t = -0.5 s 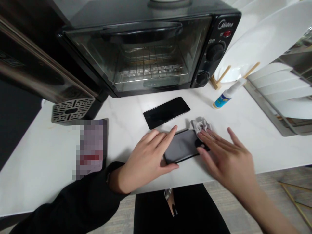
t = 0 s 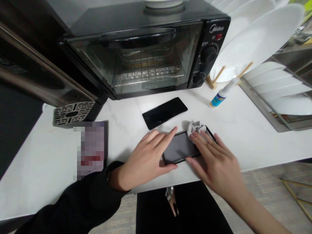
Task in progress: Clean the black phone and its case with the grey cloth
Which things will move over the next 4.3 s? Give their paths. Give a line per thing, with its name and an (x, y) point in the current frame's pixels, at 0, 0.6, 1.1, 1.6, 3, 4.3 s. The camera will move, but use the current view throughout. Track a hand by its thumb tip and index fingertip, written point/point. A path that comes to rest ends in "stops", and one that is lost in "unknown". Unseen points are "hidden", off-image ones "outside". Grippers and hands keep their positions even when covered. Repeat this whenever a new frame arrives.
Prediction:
grey cloth: (196, 130) (170, 144) (174, 148) (197, 129) (171, 151) (194, 127)
left hand: (178, 168)/(178, 129) (175, 162)/(176, 127) (177, 164)/(176, 129) (180, 168)/(178, 130) stops
right hand: (189, 159)/(191, 139) (163, 182)/(164, 156) (177, 185)/(174, 156) (186, 162)/(186, 140) (176, 180)/(174, 154) (181, 162)/(187, 137)

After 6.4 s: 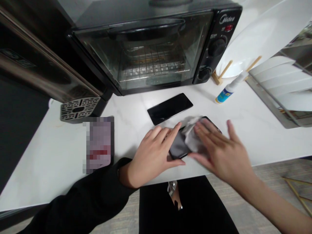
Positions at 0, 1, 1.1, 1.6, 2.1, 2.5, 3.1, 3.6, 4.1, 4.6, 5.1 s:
grey cloth: (194, 135) (189, 134) (202, 127) (176, 147) (204, 123) (192, 131) (205, 126) (178, 149) (201, 127) (175, 144) (204, 129)
right hand: (184, 161)/(189, 133) (184, 161)/(186, 135) (185, 158)/(195, 130) (175, 178)/(175, 147) (187, 146)/(196, 125) (182, 160)/(188, 134) (194, 153)/(196, 132) (182, 178)/(182, 147) (186, 151)/(193, 129) (168, 174)/(176, 141) (186, 153)/(191, 131)

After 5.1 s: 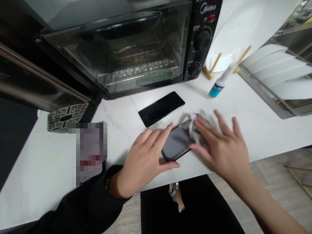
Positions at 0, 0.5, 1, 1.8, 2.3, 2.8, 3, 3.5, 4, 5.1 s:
translucent phone case with black rim: (185, 138) (188, 133) (189, 137) (190, 134) (185, 142) (183, 132) (182, 131) (188, 131) stops
grey cloth: (197, 127) (171, 143) (185, 139) (173, 147) (193, 127) (232, 121) (252, 122) (171, 149) (174, 149) (158, 168)
left hand: (180, 167)/(172, 124) (180, 163)/(173, 124) (182, 168)/(173, 126) (182, 169)/(174, 127) (182, 170)/(174, 126) (169, 143)/(170, 128) (168, 144)/(172, 135) (167, 150)/(169, 152) (169, 154)/(172, 150) (172, 161)/(167, 160)
right hand: (180, 154)/(185, 130) (163, 168)/(172, 138) (179, 167)/(181, 138) (173, 166)/(174, 140) (184, 153)/(186, 131) (252, 127)/(235, 131) (277, 124)/(265, 136) (170, 163)/(166, 138) (160, 175)/(170, 129) (148, 206)/(159, 145)

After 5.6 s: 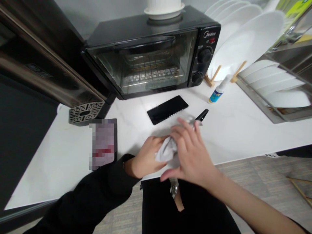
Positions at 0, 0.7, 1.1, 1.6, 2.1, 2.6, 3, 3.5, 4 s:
grey cloth: (169, 149) (172, 148) (160, 160) (162, 153) (161, 160) (167, 155) (160, 161) (162, 160) (162, 159)
left hand: (174, 153)/(172, 151) (172, 153)/(170, 154) (175, 158)/(170, 156) (167, 152)/(169, 151) (173, 156)/(170, 155) (170, 150)/(171, 151) (175, 154)/(174, 152) (175, 157)/(172, 155) (176, 157)/(171, 155)
right hand: (159, 179)/(169, 134) (166, 168)/(173, 131) (150, 191)/(159, 141) (153, 189)/(160, 142) (153, 192)/(161, 141) (157, 188)/(162, 139) (155, 192)/(161, 140) (154, 195)/(162, 141) (153, 190)/(162, 141)

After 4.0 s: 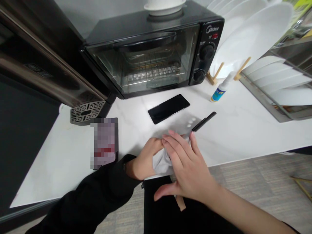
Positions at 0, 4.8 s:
left hand: (177, 157)/(173, 155) (174, 149)/(174, 149)
right hand: (154, 190)/(163, 141) (158, 153)/(154, 132)

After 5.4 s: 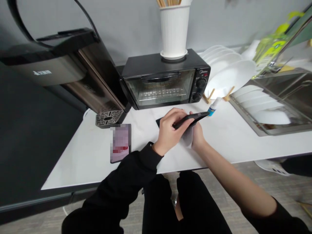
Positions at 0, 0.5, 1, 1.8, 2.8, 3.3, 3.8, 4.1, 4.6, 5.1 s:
translucent phone case with black rim: (191, 119) (185, 110) (177, 102) (180, 129) (175, 126) (174, 124) (174, 124) (170, 125) stops
grey cloth: (189, 135) (192, 115) (184, 121) (181, 122) (182, 124) (181, 123) (182, 123) (181, 123) (179, 127) (178, 128)
left hand: (193, 120)/(190, 120) (184, 114)/(184, 110) (176, 106)/(177, 99) (187, 128)/(188, 127) (179, 128)/(181, 121) (177, 127)/(181, 116) (175, 126)/(181, 115) (177, 125)/(180, 112) (174, 125)/(179, 112) (174, 123)/(178, 112)
right hand: (193, 110)/(175, 114) (196, 94)/(175, 90) (191, 102)/(173, 108) (190, 124)/(170, 121) (191, 126)/(169, 114) (187, 131)/(170, 111) (185, 133)/(168, 111) (178, 145)/(163, 120) (177, 147)/(163, 120) (176, 148)/(165, 119)

